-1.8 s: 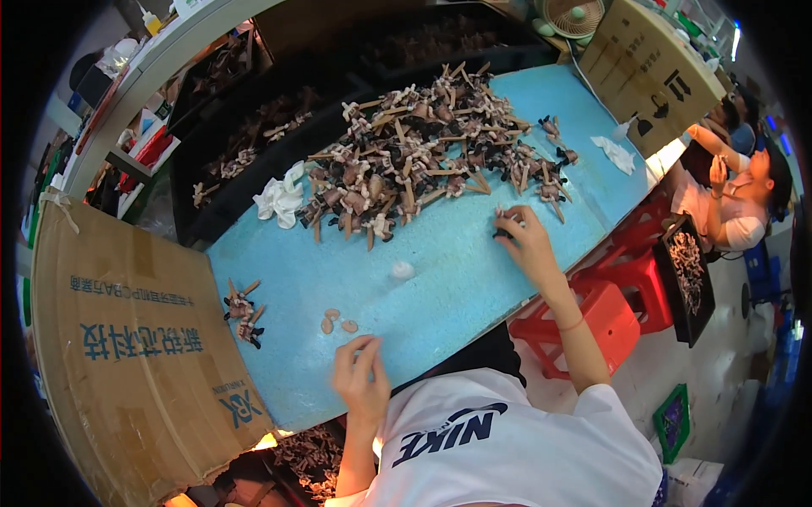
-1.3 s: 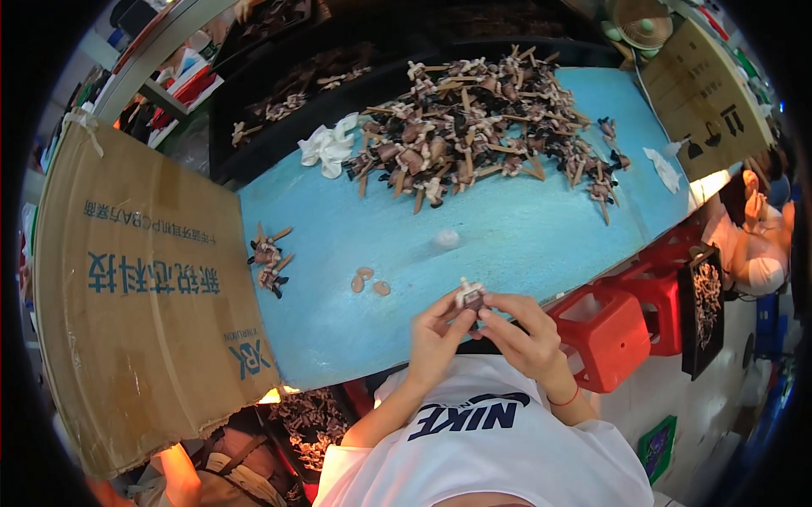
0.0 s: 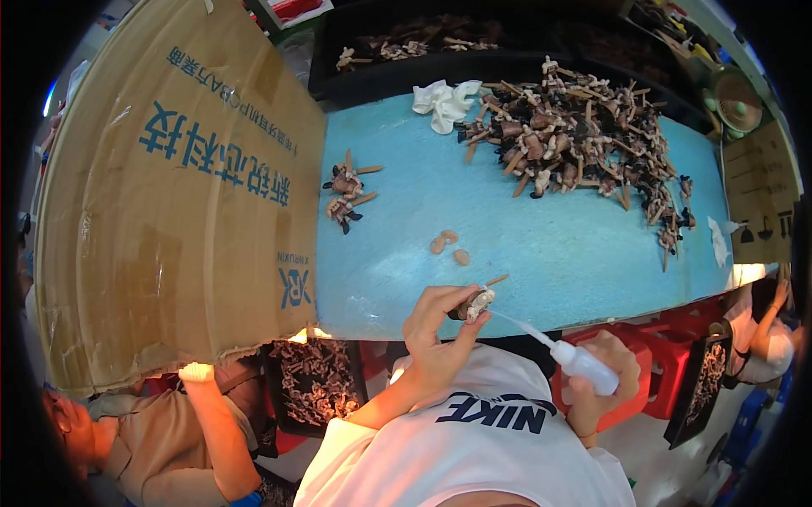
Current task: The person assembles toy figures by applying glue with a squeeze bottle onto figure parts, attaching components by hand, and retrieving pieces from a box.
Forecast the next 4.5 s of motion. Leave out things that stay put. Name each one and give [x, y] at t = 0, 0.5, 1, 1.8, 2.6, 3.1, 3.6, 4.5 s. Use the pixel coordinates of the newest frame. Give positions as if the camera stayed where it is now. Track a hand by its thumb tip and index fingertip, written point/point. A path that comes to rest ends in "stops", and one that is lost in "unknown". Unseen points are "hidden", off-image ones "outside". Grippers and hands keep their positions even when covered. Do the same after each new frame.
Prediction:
brown toy figure with sword: [473, 305] [474, 313] [474, 315] [472, 317] [468, 322] stops
white glue squeeze bottle: [582, 366] [570, 386] [566, 386] [566, 389] [573, 388] [576, 386] [574, 389] [561, 400]
left hand: [482, 312]/[473, 286] [471, 321]/[466, 300] [469, 323]/[465, 300] [471, 325]/[467, 303] [475, 333]/[462, 310] stops
right hand: [561, 377]/[592, 351] [536, 398]/[575, 372] [532, 400]/[572, 372] [543, 405]/[572, 376] [538, 409]/[572, 375] [545, 408]/[576, 376] [547, 408]/[577, 378] [528, 417]/[565, 388]

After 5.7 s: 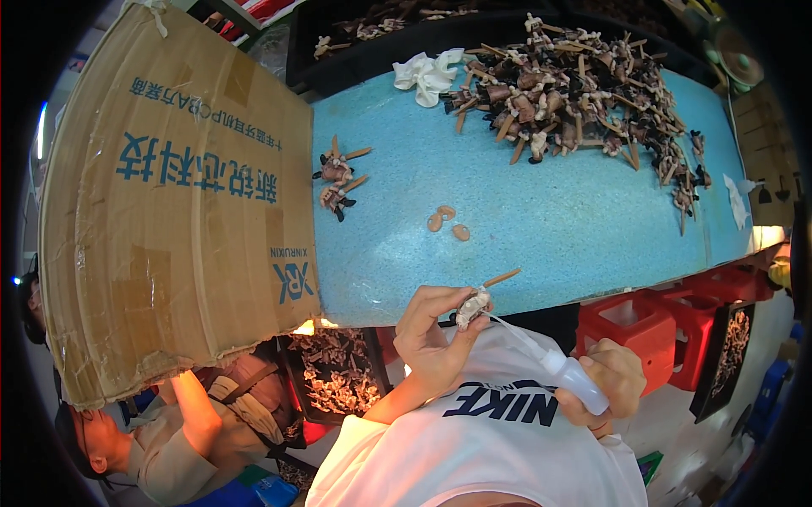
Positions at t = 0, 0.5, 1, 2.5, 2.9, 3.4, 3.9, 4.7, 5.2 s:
brown toy figure with sword: [472, 308] [461, 300] [384, 261] [440, 279] [442, 286] [447, 286] [453, 285] [467, 281] [473, 285]
white glue squeeze bottle: [576, 382] [619, 312] [542, 199] stops
small tan oval toy part: [461, 232] [461, 232] [461, 232] [464, 299] [454, 300] [456, 297] [459, 298] [477, 296] [481, 303]
left hand: [474, 317]/[467, 293] [466, 314]/[456, 290] [388, 280]/[381, 251] [431, 291]/[420, 276] [426, 293]/[422, 281] [437, 291]/[427, 279] [438, 292]/[436, 280] [454, 310]/[452, 262] [465, 313]/[463, 264]
right hand: [551, 398]/[583, 367] [603, 325]/[610, 301] [539, 211]/[550, 193] [481, 296]/[465, 275] [472, 303]/[466, 280] [471, 293]/[480, 269] [473, 294]/[484, 276] [490, 293]/[495, 271] [495, 301]/[499, 279]

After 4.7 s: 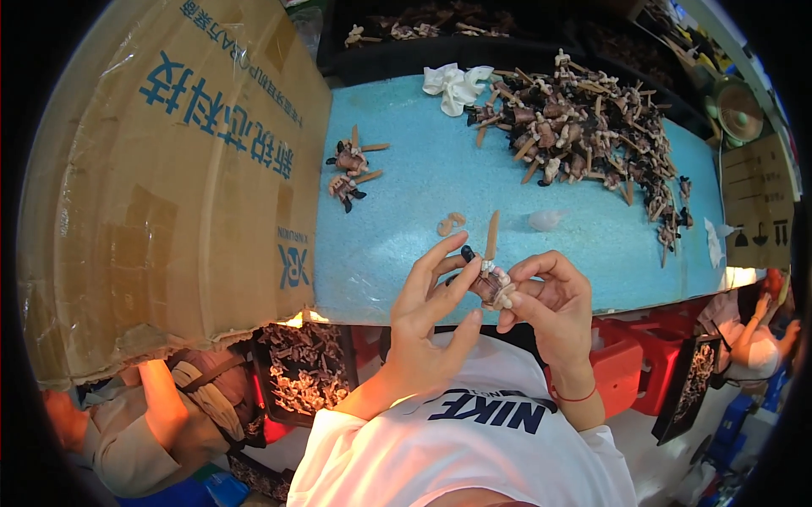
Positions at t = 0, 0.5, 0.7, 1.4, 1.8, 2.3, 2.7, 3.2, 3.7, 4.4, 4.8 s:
brown toy figure with sword: [490, 284] [496, 288] [505, 296] [504, 289] [508, 286] [495, 273] [502, 280] [502, 289] [523, 306] [542, 322] [554, 316]
small tan oval toy part: [506, 297] [509, 303] [516, 313] hidden hidden hidden hidden hidden hidden hidden hidden
left hand: [472, 312]/[482, 263] [485, 314]/[494, 266] [494, 322]/[502, 274] [493, 311]/[507, 266] [494, 314]/[512, 263] [475, 282]/[504, 260] [462, 280]/[502, 274] [484, 294]/[521, 280] [535, 337]/[534, 277] [531, 348]/[552, 297] [542, 340]/[562, 292]
right hand: [510, 297]/[516, 277] [515, 305]/[519, 285] [523, 309]/[528, 288] [516, 303]/[520, 273] [522, 303]/[520, 269] [522, 298]/[529, 259] [498, 304]/[519, 265] [505, 316]/[522, 280] [540, 327]/[569, 268] [546, 339]/[556, 292] [560, 329]/[567, 286]

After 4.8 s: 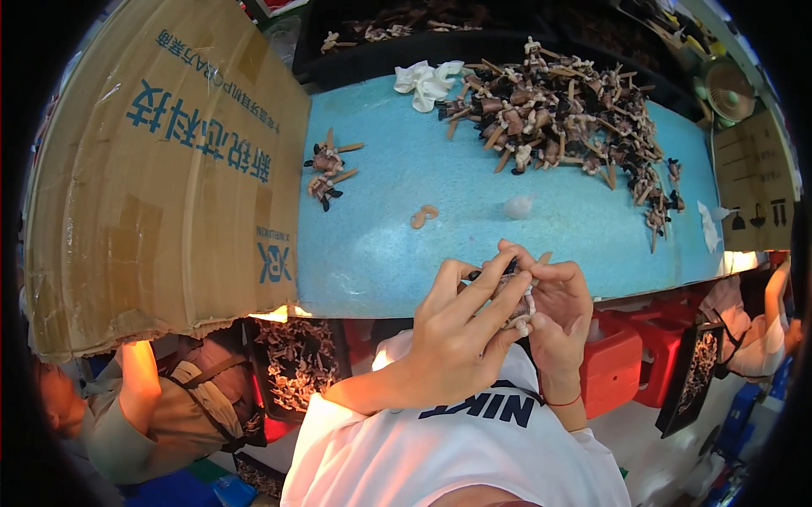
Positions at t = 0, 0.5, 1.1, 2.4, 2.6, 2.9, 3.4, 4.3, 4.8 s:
brown toy figure with sword: [518, 302] [526, 299] [529, 301] [537, 301] [541, 298] [543, 300] [533, 286] [525, 283] [523, 288]
left hand: [509, 328]/[522, 276] [509, 329]/[534, 273] [519, 338]/[548, 282] [524, 333]/[560, 283] [527, 333]/[562, 283] [527, 329]/[567, 280] [527, 316]/[548, 263] [479, 278]/[538, 266] [474, 255]/[541, 267]
right hand: [526, 315]/[530, 270] [536, 315]/[566, 234] [533, 327]/[584, 241] [545, 323]/[568, 247] [550, 318]/[573, 236] [553, 312]/[583, 233] [544, 311]/[582, 228] [520, 300]/[567, 250] [523, 325]/[589, 276]

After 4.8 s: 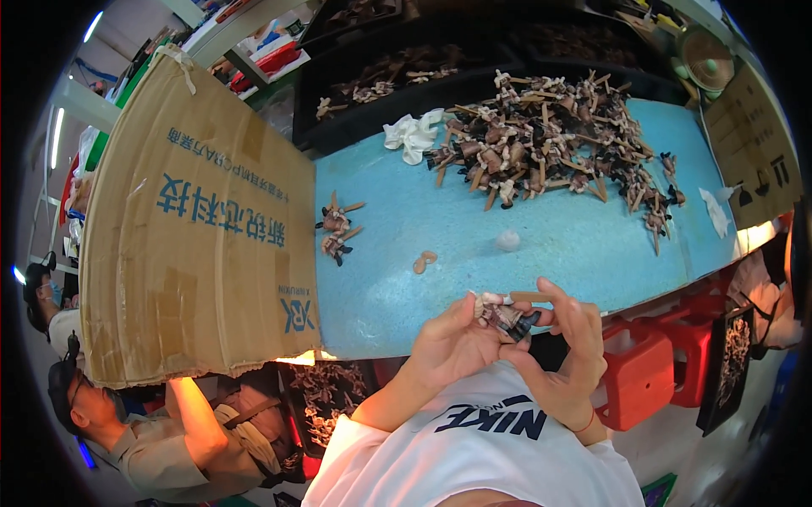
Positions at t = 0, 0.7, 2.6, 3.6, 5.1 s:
brown toy figure with sword: [504, 317] [377, 262] [383, 213] hidden hidden
brown toy figure with sword: [657, 224] [657, 224] [657, 224] [657, 224] [632, 241]
left hand: [453, 294]/[518, 295] [390, 270]/[388, 252] [360, 106]/[350, 103] [364, 178]/[358, 164] [494, 502]/outside
right hand: [508, 350]/[553, 299] [544, 317]/[570, 278] [541, 319]/[538, 306] [568, 312]/[566, 298] [641, 244]/[648, 235]

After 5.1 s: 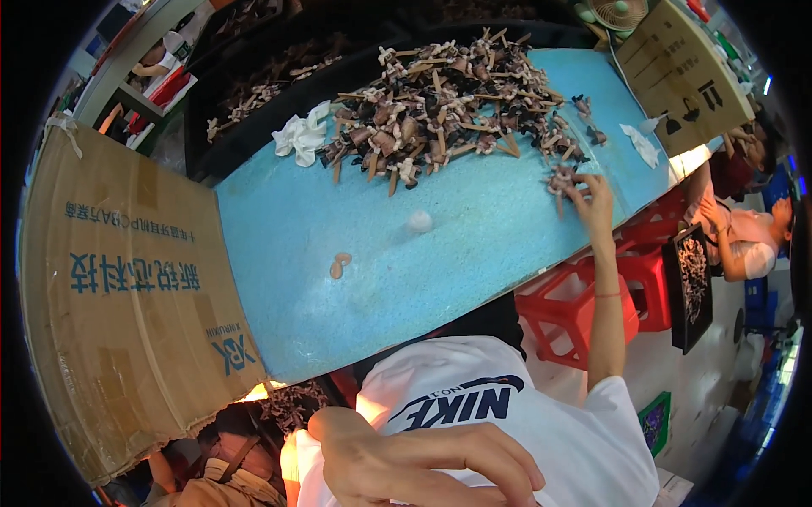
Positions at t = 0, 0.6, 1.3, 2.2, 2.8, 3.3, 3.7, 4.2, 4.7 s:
white glue squeeze bottle: [420, 222] [420, 222] [420, 222] [471, 318] [443, 364] [440, 366] [440, 366] [438, 366] [450, 366]
brown toy figure with sword: [562, 181] [521, 209] [378, 301] [362, 307] [357, 317] stops
brown toy figure with sword: [558, 190] [513, 220] [522, 216] stops
left hand: outside [437, 386]/[453, 369] [393, 307]/[390, 293] [371, 313]/[354, 289] [362, 325]/[337, 299] [364, 326]/[339, 300] stops
right hand: [568, 191]/[574, 181] [551, 216]/[546, 206] [454, 235]/[459, 203] [474, 331]/[488, 294] [445, 376]/[463, 337] [440, 381]/[455, 343] [446, 383]/[463, 344] [440, 383]/[455, 344] [447, 385]/[467, 345]

